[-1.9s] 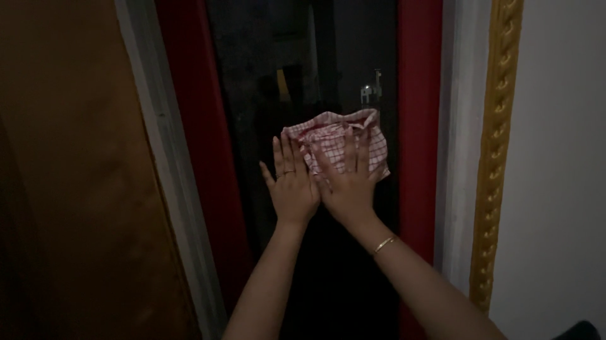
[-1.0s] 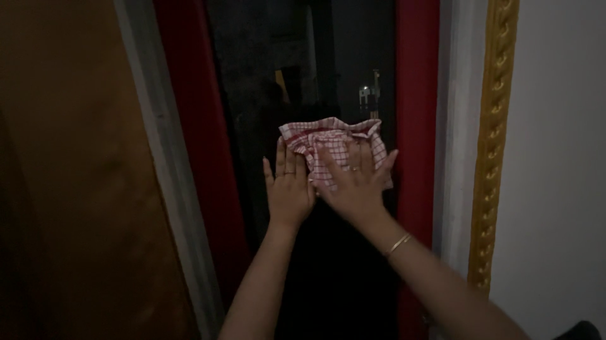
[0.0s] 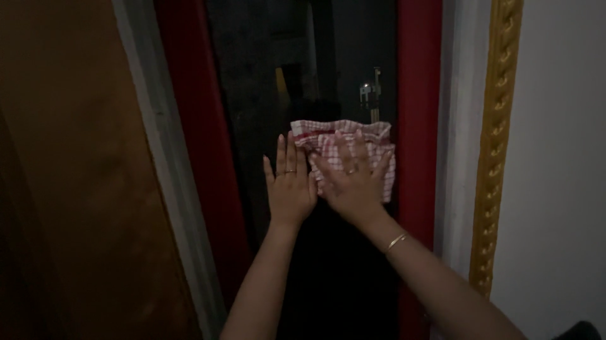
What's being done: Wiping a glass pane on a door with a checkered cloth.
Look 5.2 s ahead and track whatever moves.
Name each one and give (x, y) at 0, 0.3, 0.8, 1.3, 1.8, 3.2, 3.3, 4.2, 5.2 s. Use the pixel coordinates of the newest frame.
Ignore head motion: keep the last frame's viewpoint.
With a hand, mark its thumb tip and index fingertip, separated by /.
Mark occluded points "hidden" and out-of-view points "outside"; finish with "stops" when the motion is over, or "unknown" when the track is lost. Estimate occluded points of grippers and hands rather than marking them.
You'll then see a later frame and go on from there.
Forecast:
red and white checkered cloth: (347, 158) (348, 168) (351, 171) (357, 155) (350, 156) (355, 160) (361, 153) (312, 160) (303, 159)
left hand: (311, 172)/(296, 142) (311, 171)/(299, 145) (308, 170)/(296, 143) (312, 170)/(299, 140) (312, 172)/(299, 141) (309, 173)/(298, 147) (309, 171)/(297, 143) (311, 182)/(313, 156) (329, 170)/(322, 140)
right hand: (323, 178)/(315, 154) (320, 187)/(316, 162) (325, 191)/(321, 166) (326, 171)/(325, 144) (319, 172)/(318, 146) (330, 181)/(326, 154) (332, 173)/(334, 140) (326, 160)/(320, 139) (337, 161)/(336, 131)

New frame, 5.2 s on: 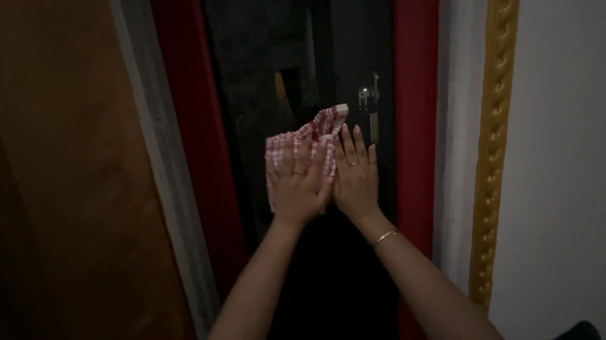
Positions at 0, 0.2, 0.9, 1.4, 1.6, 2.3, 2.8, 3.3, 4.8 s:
red and white checkered cloth: (303, 163) (282, 144) (304, 162) (293, 153) (301, 161) (288, 156) (293, 163) (301, 164) (299, 166)
left hand: (328, 174)/(321, 144) (308, 154)/(296, 127) (324, 179)/(326, 150) (313, 166)/(305, 141) (327, 180)/(320, 151) (315, 170)/(303, 144) (316, 182)/(307, 153) (325, 183)/(322, 153) (319, 184)/(320, 158)

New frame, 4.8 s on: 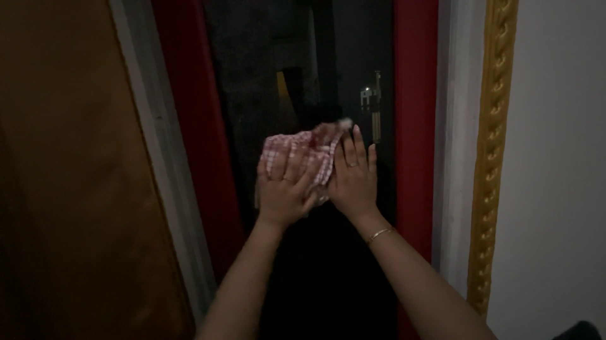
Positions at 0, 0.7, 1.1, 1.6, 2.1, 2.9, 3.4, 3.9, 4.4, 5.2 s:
red and white checkered cloth: (298, 164) (293, 158) (335, 140) (330, 152) (324, 166) (347, 146) (345, 162) (339, 167) (339, 168) (344, 168)
left hand: (318, 183)/(319, 157) (317, 174)/(312, 146) (316, 164)/(306, 129) (306, 166)/(292, 138) (305, 164)/(293, 139) (302, 166)/(294, 136) (294, 166)/(292, 135) stops
right hand: (333, 164)/(337, 138) (328, 166)/(332, 135) (325, 171)/(321, 144) (322, 167)/(352, 133) (320, 155)/(337, 134) (316, 171)/(348, 123) (313, 173)/(315, 142) (305, 179)/(309, 150) (308, 179)/(301, 154) (312, 178)/(314, 146)

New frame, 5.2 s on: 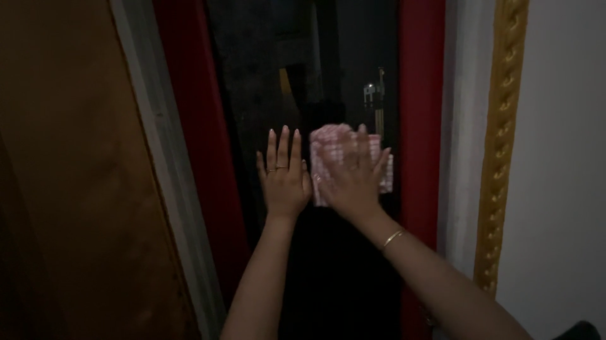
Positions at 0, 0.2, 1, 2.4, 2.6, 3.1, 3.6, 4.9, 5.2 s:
red and white checkered cloth: (349, 164) (347, 162) (350, 150) (346, 173) (357, 163) (341, 169) (340, 165) (343, 169) (347, 163)
right hand: (316, 175)/(318, 143) (317, 177)/(311, 146) (316, 161)/(314, 129) (318, 188)/(309, 161) (325, 178)/(325, 145) (309, 184)/(304, 155) (310, 183)/(303, 153) (315, 185)/(306, 157) (317, 177)/(312, 145)

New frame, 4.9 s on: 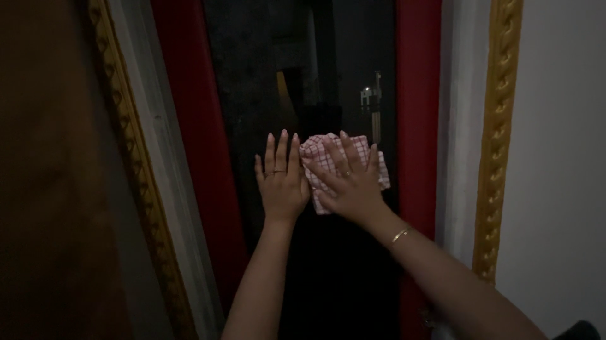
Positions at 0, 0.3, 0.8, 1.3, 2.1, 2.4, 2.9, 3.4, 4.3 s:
red and white checkered cloth: (342, 172) (346, 166) (342, 163) (336, 145) (299, 155) (274, 152) (300, 157) (286, 188) (292, 181)
left hand: (298, 164)/(294, 137) (298, 167)/(296, 137) (298, 168)/(295, 139) (325, 184)/(310, 152) (332, 186)/(321, 149) (306, 165)/(287, 143) (321, 179)/(320, 152) (311, 210)/(302, 187) (323, 203)/(311, 179)
right hand: (313, 188)/(305, 160) (315, 180)/(311, 148) (309, 175)/(307, 145) (330, 149)/(338, 115) (331, 163)/(334, 152) (328, 161)/(329, 129) (335, 165)/(335, 137) (329, 160)/(331, 130) (329, 162)/(332, 130)

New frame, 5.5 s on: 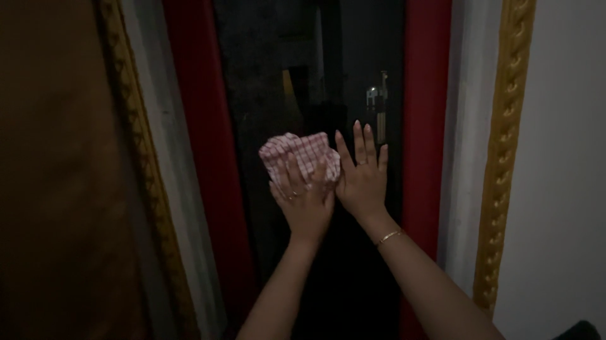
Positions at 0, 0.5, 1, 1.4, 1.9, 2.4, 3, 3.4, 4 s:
red and white checkered cloth: (300, 165) (304, 167) (323, 141) (330, 147) (342, 149) (348, 164) (341, 161) (339, 159) (355, 156)
left hand: (329, 182)/(320, 159) (329, 194)/(326, 167) (329, 176)/(321, 147) (304, 165)/(286, 138) (309, 166)/(294, 138) stops
right hand: (342, 162)/(339, 131) (341, 167)/(339, 133) (329, 173)/(327, 143) (323, 176)/(335, 148) (319, 168)/(313, 141) (324, 184)/(319, 157) (315, 179)/(310, 157) (317, 176)/(309, 153) (328, 170)/(329, 143)

